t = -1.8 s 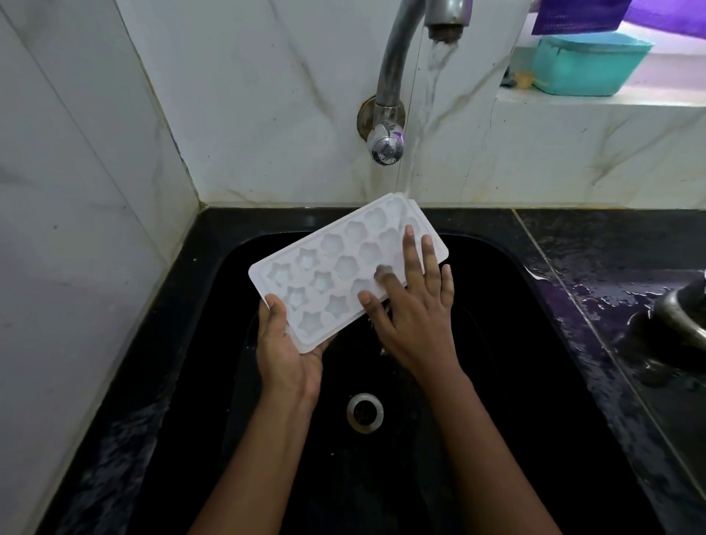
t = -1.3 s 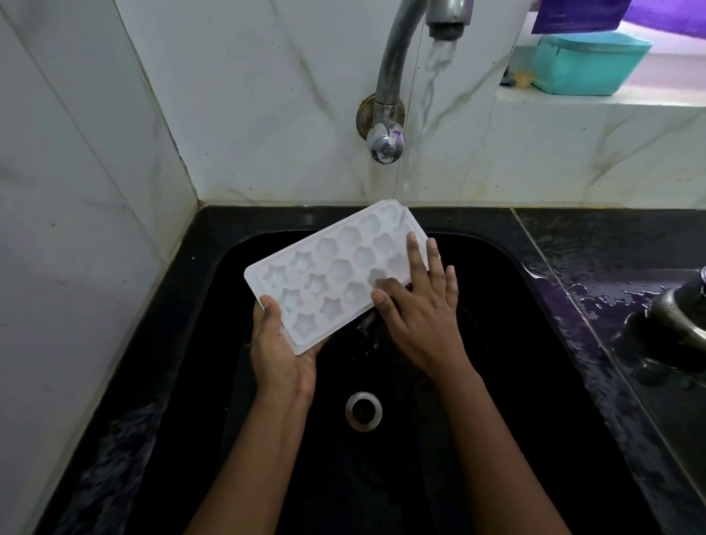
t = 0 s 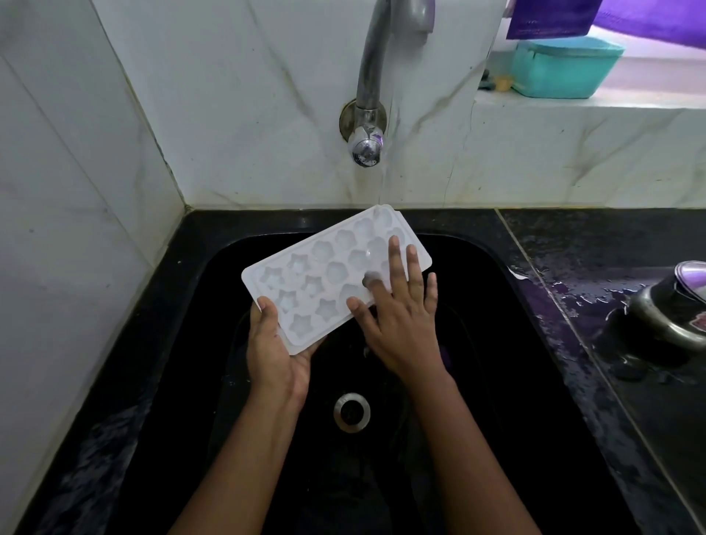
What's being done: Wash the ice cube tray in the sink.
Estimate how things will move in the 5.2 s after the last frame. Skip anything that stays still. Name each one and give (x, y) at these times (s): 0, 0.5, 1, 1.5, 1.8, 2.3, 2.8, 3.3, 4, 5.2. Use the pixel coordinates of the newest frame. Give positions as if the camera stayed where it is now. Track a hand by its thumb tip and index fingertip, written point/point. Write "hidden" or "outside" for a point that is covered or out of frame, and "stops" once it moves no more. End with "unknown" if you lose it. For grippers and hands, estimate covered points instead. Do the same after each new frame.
white ice cube tray: (336, 277) (341, 276) (390, 289) (387, 293) (387, 293) (393, 293) (383, 293) (393, 294) (379, 287) (373, 279)
left hand: (265, 294)/(281, 278) (266, 294)/(282, 277) (308, 286)/(326, 276) (301, 293)/(321, 287) (307, 293)/(326, 283) (315, 294)/(333, 282) (306, 294)/(323, 281) (314, 296)/(332, 282) (305, 293)/(322, 280) (303, 297)/(318, 283)
right hand: (350, 297)/(361, 282) (374, 283)/(374, 293) (392, 275)/(386, 269) (364, 270)/(368, 276) (367, 272)/(367, 274) (363, 272)/(368, 270) (364, 277)/(359, 270) (370, 272)/(373, 269) (364, 266)/(362, 263) (337, 300)/(358, 284)

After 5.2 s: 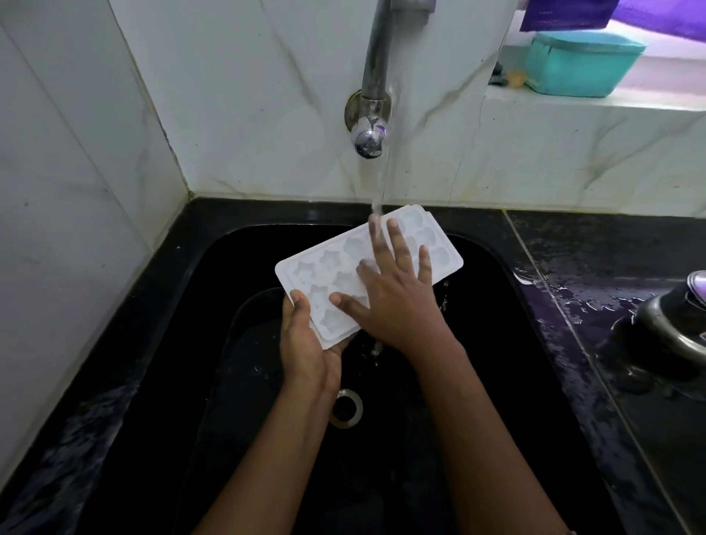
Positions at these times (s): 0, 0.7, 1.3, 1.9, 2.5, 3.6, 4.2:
white ice cube tray: (370, 274) (373, 271) (370, 270) (368, 270) (365, 267) (352, 264) (356, 266)
left hand: (297, 288)/(314, 275) (299, 288)/(318, 274) (296, 285)/(314, 270) (294, 283)/(313, 269) (290, 282)/(309, 267) (280, 283)/(299, 269) (288, 283)/(306, 269)
right hand: (331, 292)/(355, 278) (346, 283)/(355, 270) (356, 275)/(361, 272) (351, 280)/(356, 268) (333, 282)/(346, 261) (350, 300)/(355, 280) (343, 290)/(355, 289)

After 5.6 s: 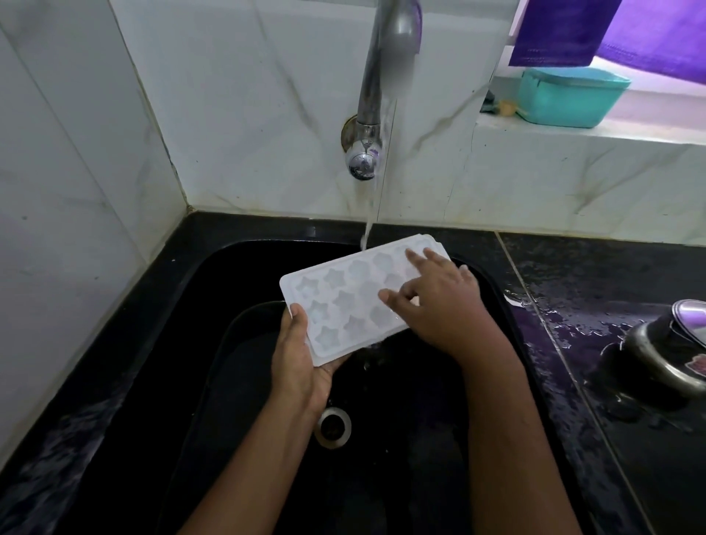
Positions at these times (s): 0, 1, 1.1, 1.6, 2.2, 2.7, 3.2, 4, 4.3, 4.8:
white ice cube tray: (373, 298) (399, 308) (402, 308) (400, 309) (398, 311) (402, 310) (385, 302) (373, 297) (384, 299) (381, 301)
left hand: (298, 303)/(316, 290) (319, 306)/(338, 292) (322, 306)/(340, 290) (319, 305)/(337, 289) (321, 305)/(339, 291) (321, 305)/(338, 291) (309, 304)/(325, 290) (302, 302)/(319, 287) (312, 304)/(329, 289) (310, 303)/(328, 287)
right hand: (379, 288)/(388, 301) (343, 288)/(353, 288) (332, 291)/(349, 293) (342, 291)/(349, 289) (352, 286)/(352, 288) (341, 292)/(350, 289) (385, 280)/(375, 274) (341, 309)/(331, 299) (340, 308)/(344, 316) (345, 305)/(341, 307)

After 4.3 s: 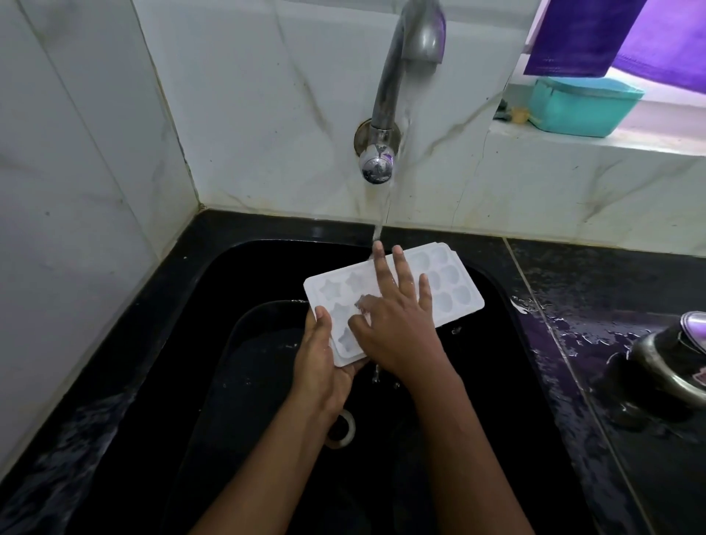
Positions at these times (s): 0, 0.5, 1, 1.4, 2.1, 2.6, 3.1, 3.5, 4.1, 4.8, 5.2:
white ice cube tray: (394, 302) (391, 304) (394, 301) (402, 304) (393, 301) (383, 298) (379, 294) (382, 298) (385, 298) (391, 296) (381, 297)
left hand: (323, 305)/(340, 291) (321, 304)/(339, 289) (321, 304)/(338, 290) (329, 307)/(346, 292) (317, 305)/(337, 290) (312, 305)/(330, 292) (308, 305)/(327, 291) (311, 305)/(331, 292) (313, 307)/(331, 292) (314, 308)/(336, 295) (307, 305)/(330, 294)
right hand: (350, 310)/(353, 318) (356, 307)/(351, 308) (362, 304)/(354, 302) (364, 304)/(362, 310) (354, 311)/(353, 304) (380, 339)/(377, 329) (346, 337)/(358, 325) (352, 341)/(363, 329) (352, 336)/(361, 329) (358, 335)/(365, 329) (351, 340)/(357, 328)

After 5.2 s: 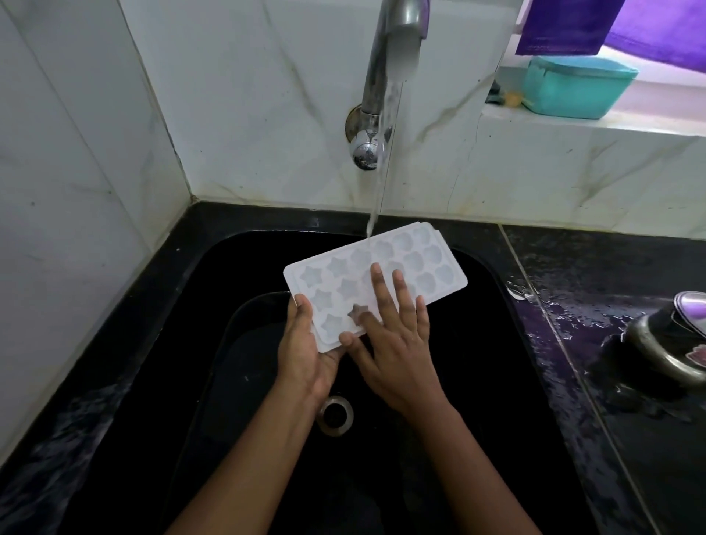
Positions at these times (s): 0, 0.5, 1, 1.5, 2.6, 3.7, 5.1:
white ice cube tray: (375, 285) (396, 290) (438, 308) (429, 308) (420, 300) (411, 300) (404, 305)
left hand: (301, 294)/(323, 282) (315, 298)/(336, 287) (351, 303)/(367, 290) (352, 302)/(366, 287) (343, 302)/(359, 286) (333, 305)/(350, 289) (336, 305)/(349, 292)
right hand: (345, 326)/(351, 316) (399, 296)/(385, 304) (369, 295)/(366, 292) (344, 296)/(353, 292) (335, 298)/(344, 282) (343, 316)/(345, 315) (335, 320)/(340, 320)

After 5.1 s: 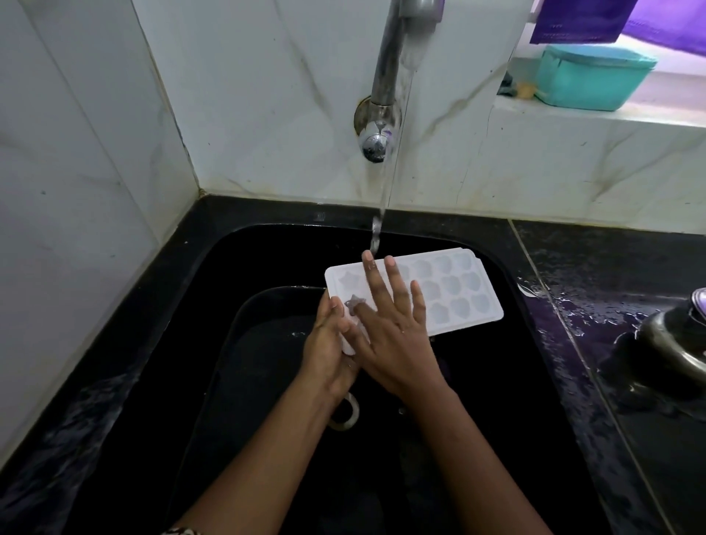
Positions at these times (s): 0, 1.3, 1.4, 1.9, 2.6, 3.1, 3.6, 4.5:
white ice cube tray: (413, 299) (397, 289) (387, 284) (386, 277) (390, 277) (400, 289) (405, 286) (382, 299)
left hand: (343, 299)/(356, 285) (322, 296)/(333, 277) (313, 296)/(326, 277) (314, 295)/(321, 276) (317, 295)/(325, 274) (328, 299)/(337, 279) (329, 299)/(339, 282) (289, 295)/(311, 280)
right hand: (343, 313)/(347, 314) (385, 286)/(371, 295) (388, 285)/(371, 298) (332, 320)/(343, 327) (334, 323)/(345, 326) (348, 321)/(354, 337) (350, 319)/(357, 331) (275, 325)/(290, 281)

